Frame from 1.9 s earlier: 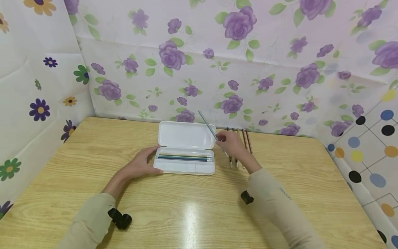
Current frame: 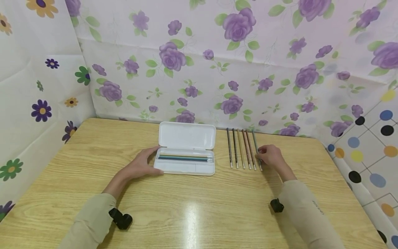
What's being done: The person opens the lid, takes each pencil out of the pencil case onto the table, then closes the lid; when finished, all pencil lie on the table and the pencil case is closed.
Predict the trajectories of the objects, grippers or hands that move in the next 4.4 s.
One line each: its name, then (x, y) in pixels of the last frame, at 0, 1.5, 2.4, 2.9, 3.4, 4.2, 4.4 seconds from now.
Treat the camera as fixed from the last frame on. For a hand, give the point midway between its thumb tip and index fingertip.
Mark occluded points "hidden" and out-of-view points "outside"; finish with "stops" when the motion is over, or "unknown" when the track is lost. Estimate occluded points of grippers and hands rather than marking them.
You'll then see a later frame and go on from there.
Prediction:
yellow pencil: (185, 156) (183, 156) (184, 151) (192, 140) (217, 132) (254, 142) (258, 145)
right hand: (253, 151) (192, 155) (192, 154) (196, 146) (216, 137) (250, 141) (254, 144)

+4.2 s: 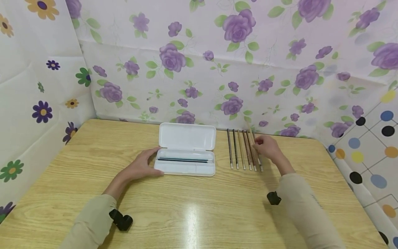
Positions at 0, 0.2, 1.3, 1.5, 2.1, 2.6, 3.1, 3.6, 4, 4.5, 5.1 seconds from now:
yellow pencil: (254, 142) (258, 146) (261, 152) stops
teal pencil: (184, 159) (184, 159) (184, 159) (184, 159) (184, 159) (184, 159) (184, 159) (185, 159) (186, 151) (205, 138) (233, 134)
right hand: (250, 142) (254, 145) (258, 149) (256, 145) (227, 144) (199, 154) (189, 157) (190, 158) (190, 153) (204, 141) (231, 136)

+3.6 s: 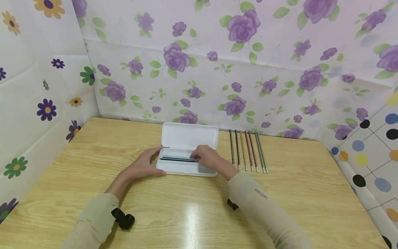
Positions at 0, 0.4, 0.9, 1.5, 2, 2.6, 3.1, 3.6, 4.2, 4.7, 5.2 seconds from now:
teal pencil: (187, 159) (189, 151) (208, 139) (237, 135) (262, 146) (271, 153) stops
right hand: (192, 158) (193, 153) (207, 141) (233, 137) (258, 144) (264, 152) (264, 149) (237, 142) (199, 154) (192, 158) (191, 158)

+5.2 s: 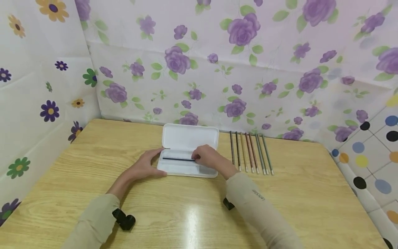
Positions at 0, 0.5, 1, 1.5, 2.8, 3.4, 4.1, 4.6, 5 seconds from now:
dark navy pencil: (188, 160) (189, 151) (209, 141) (236, 136) (273, 155) (272, 155) stops
right hand: (192, 159) (194, 153) (207, 143) (232, 138) (269, 155) (269, 155) (239, 144) (206, 154) (192, 160)

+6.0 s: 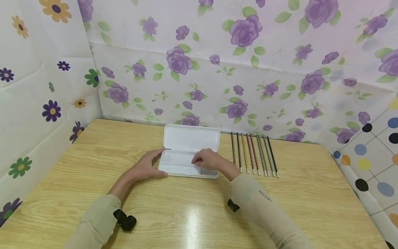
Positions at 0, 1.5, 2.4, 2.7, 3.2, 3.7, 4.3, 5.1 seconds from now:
red pencil: hidden (234, 131) (269, 150) (279, 156) stops
right hand: (192, 163) (232, 135) unknown

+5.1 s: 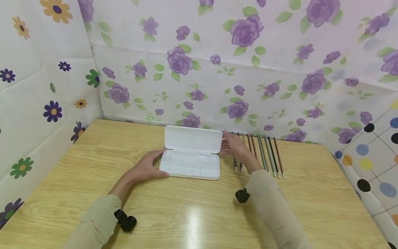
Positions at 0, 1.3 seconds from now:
white plastic pencil case: (192, 153) (188, 163)
right hand: (217, 133) (201, 168)

